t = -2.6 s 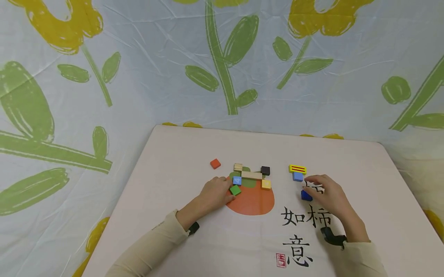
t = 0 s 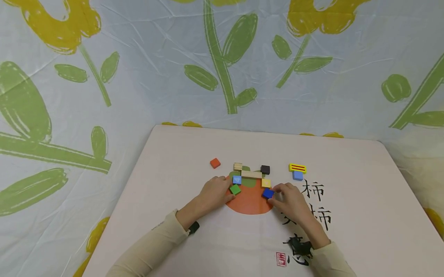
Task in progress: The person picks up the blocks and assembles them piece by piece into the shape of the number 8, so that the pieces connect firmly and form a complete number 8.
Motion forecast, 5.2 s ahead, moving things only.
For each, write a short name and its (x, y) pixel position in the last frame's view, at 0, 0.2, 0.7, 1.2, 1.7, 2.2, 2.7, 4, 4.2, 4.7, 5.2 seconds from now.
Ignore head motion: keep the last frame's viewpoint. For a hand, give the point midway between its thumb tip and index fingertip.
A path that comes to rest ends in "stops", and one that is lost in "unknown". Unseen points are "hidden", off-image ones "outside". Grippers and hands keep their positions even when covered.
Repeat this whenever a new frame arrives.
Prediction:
long yellow patterned block: hidden hidden hidden hidden hidden hidden (213, 196) (211, 199) (216, 198) (240, 195) (251, 195)
left hand: (233, 194) (233, 194) (233, 195) (233, 195) (233, 195) (233, 195) (220, 193) (208, 205) (213, 203) (237, 197) (249, 197)

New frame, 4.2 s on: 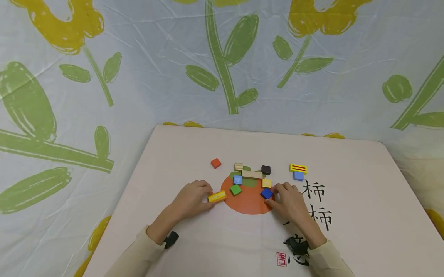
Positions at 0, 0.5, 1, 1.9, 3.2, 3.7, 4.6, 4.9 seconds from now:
long yellow patterned block: (217, 197) (241, 195) (251, 194) stops
left hand: (214, 202) (238, 196) (249, 196) stops
right hand: (271, 198) (271, 199) (272, 198) (272, 198) (297, 179) (303, 177) stops

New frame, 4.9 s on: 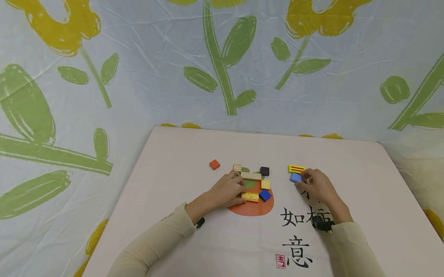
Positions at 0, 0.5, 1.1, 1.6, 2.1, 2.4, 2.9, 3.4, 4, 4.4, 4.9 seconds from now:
plain light blue square block: (296, 178) (285, 164) (268, 160) stops
left hand: (249, 198) (248, 198) (248, 198) (248, 198) (248, 199) (248, 198) (247, 199) (239, 180) (216, 163) (215, 166) (213, 167)
right hand: (301, 181) (290, 166) (272, 160) (270, 162) stops

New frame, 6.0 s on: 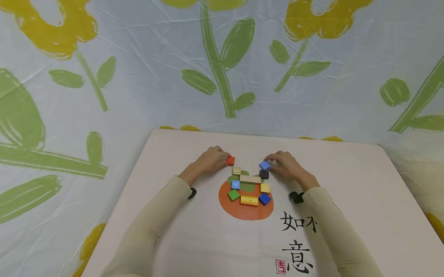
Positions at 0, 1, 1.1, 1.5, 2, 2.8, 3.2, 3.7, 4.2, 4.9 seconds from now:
yellow block with red stripes: hidden hidden hidden hidden hidden (297, 173) (297, 173) (297, 172) (296, 172) (276, 162)
right hand: (269, 165) (268, 165) (268, 165) (268, 165) (269, 163) (296, 162) (302, 168) (302, 174) (302, 174) (282, 163)

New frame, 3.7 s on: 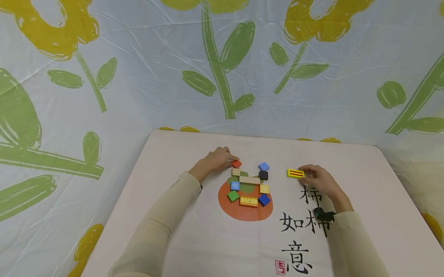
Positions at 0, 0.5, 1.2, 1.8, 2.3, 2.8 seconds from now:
yellow block with red stripes: (296, 173) (295, 173) (275, 163) (254, 159) (250, 161) (250, 163)
right hand: (301, 175) (301, 175) (281, 164) (259, 161) (254, 163) (255, 163)

